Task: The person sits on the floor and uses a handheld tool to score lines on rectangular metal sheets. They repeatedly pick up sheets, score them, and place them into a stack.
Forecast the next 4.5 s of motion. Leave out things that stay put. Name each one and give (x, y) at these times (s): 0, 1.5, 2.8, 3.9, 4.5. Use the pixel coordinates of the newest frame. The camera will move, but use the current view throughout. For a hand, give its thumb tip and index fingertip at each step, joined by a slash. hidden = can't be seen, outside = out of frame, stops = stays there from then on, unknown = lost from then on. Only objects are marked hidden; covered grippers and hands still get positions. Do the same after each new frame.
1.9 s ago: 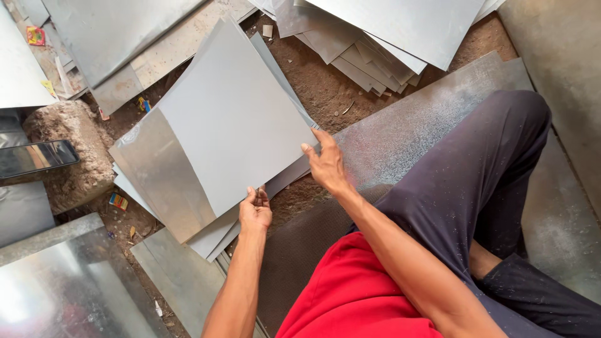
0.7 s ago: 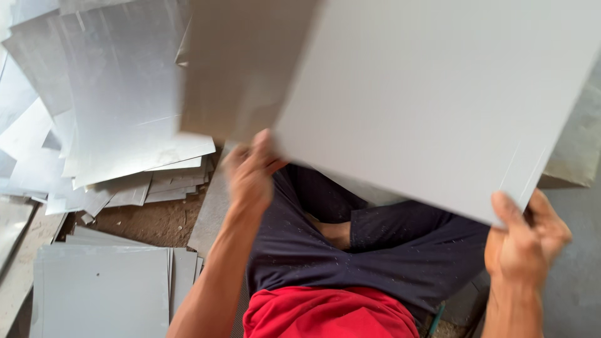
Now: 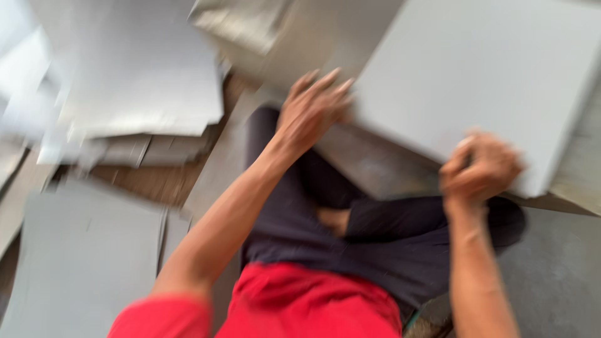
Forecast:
matte grey metal sheets: (89, 263) (67, 245) (499, 82) hidden hidden
stained matte grey metal sheets: hidden hidden (126, 221) (126, 221) (76, 233)
left hand: (347, 104)/(356, 91) (160, 253)/(159, 251) (360, 107)/(356, 120) (185, 183)/(176, 172) (160, 199)/(157, 178)
right hand: (469, 156)/(468, 148) (135, 222)/(165, 189) (542, 203)/(537, 206) (341, 182)/(342, 169) (200, 207)/(203, 179)

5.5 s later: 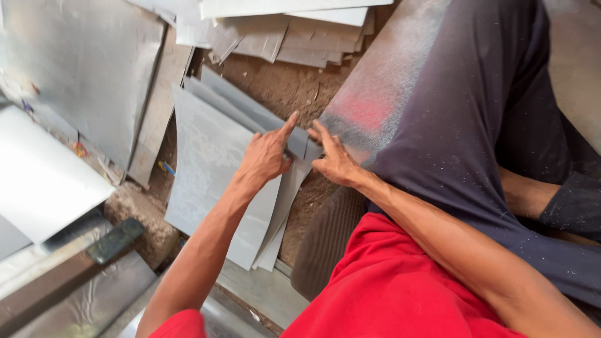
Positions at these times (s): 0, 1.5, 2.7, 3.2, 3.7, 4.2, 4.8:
stained matte grey metal sheets: (224, 174) (231, 177) (189, 191) stops
shiny scratched metal sheet: (282, 6) (282, 6) (282, 6) outside outside (247, 66) (255, 70)
left hand: (287, 162)/(292, 110) (281, 175)/(284, 153) (340, 20)/(335, 15) (290, 30)/(308, 39) (307, 8)/(312, 19) (294, 175)/(296, 183) (321, 205)/(321, 206)
right hand: (318, 168)/(316, 119) (325, 160)/(324, 120) (366, 15)/outside outside outside (321, 91)/(335, 98) (317, 134)/(334, 139)

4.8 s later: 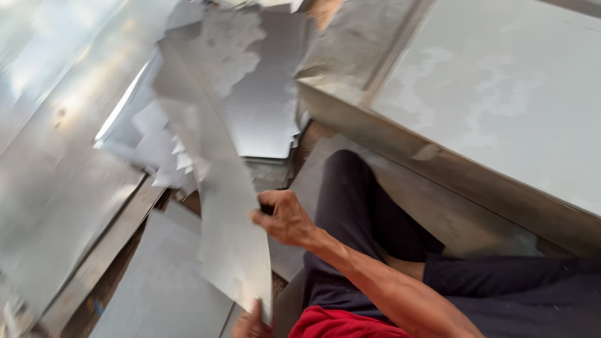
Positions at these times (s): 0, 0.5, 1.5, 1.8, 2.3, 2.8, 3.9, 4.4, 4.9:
shiny scratched metal sheet: (216, 174) (581, 140) (518, 101) (518, 101) (518, 101) hidden hidden hidden hidden
shiny metal sheet with pale patch: (254, 84) (254, 84) (254, 84) (247, 88) (219, 45) outside (486, 107) stops
metal sheets with white corrosion: hidden hidden hidden hidden (274, 134) (274, 134) (237, 98) (222, 99) (257, 159)
left hand: (263, 286)/(263, 288) (396, 199)/(383, 196) (359, 143)/(355, 137) (278, 136)/(277, 145) (222, 99)/(214, 105) (424, 147)/(424, 136) (285, 123)/(287, 132) (268, 121)/(274, 124) (255, 282)/(257, 274)
right hand: (253, 212)/(264, 215) (518, 214)/(509, 223) outside (513, 216)/(513, 207) (376, 195)/(373, 174) (546, 209)/(538, 218) (436, 229)/(441, 220) (406, 217)/(408, 205) (300, 127)/(286, 138)

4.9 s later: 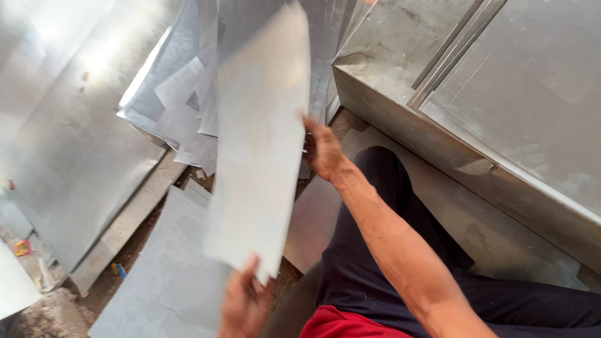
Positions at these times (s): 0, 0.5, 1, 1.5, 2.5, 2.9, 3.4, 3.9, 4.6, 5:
metal sheets with white corrosion: (258, 146) (442, 123) (545, 140) (517, 105) (517, 105) (517, 105) hidden hidden hidden hidden
shiny metal sheets: hidden (261, 73) (261, 73) (261, 73) (240, 63) (264, 113) (581, 132) outside (476, 125) (476, 125)
smooth silver metal sheet: hidden hidden hidden hidden hidden hidden (361, 76) (361, 76) (261, 106) (235, 104)
left hand: (254, 272)/(256, 265) (322, 225)/(320, 217) (489, 156)/(478, 153) (284, 137)/(276, 139) (263, 106)/(264, 113) (240, 223)/(246, 221) (384, 200)/(379, 194) (515, 173)/(506, 165) (281, 142)/(283, 146) (246, 137)/(240, 142)
right hand: (302, 116)/(288, 126) (514, 201)/(501, 247) outside (503, 198)/(497, 200) (280, 106)/(288, 98) (285, 116)/(286, 120) (540, 208)/(522, 214) outside (427, 218)/(428, 213) (389, 213)/(389, 207)

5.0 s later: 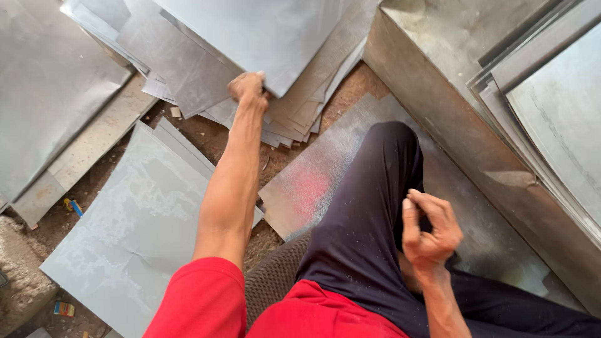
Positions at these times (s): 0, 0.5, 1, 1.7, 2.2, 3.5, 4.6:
smooth silver metal sheet: (258, 33) (274, 40) (264, 37) (280, 12) (288, 6) outside (532, 126)
dull silver metal sheet: hidden hidden hidden hidden hidden (421, 15) (258, 58)
left hand: (258, 79)/(252, 83) (282, 88)/(272, 98) (272, 84)/(268, 91) (254, 76)/(250, 74) (275, 76)/(270, 79) (464, 154)/(445, 160) (262, 107)/(239, 106)
right hand: (409, 202)/(412, 196) (420, 208)/(423, 202) (408, 205)/(412, 197) (296, 114)/(298, 105) (295, 101)/(287, 98) outside (325, 180)/(330, 159)

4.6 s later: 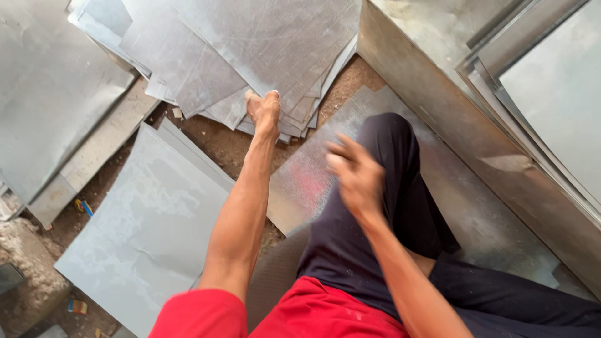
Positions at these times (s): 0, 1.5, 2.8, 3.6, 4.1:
dull silver metal sheet: (268, 42) (329, 51) (570, 118) stops
scratched metal sheet with white spots: hidden hidden (246, 52) (248, 56) (230, 65)
left hand: (273, 92)/(251, 92) (294, 228)/(301, 230) (347, 76)/(331, 61) (226, 115)/(224, 123) (222, 157)/(224, 151)
right hand: (339, 163)/(343, 142) (374, 159)/(384, 171) outside (476, 238)/(477, 231) (355, 103)/(335, 107)

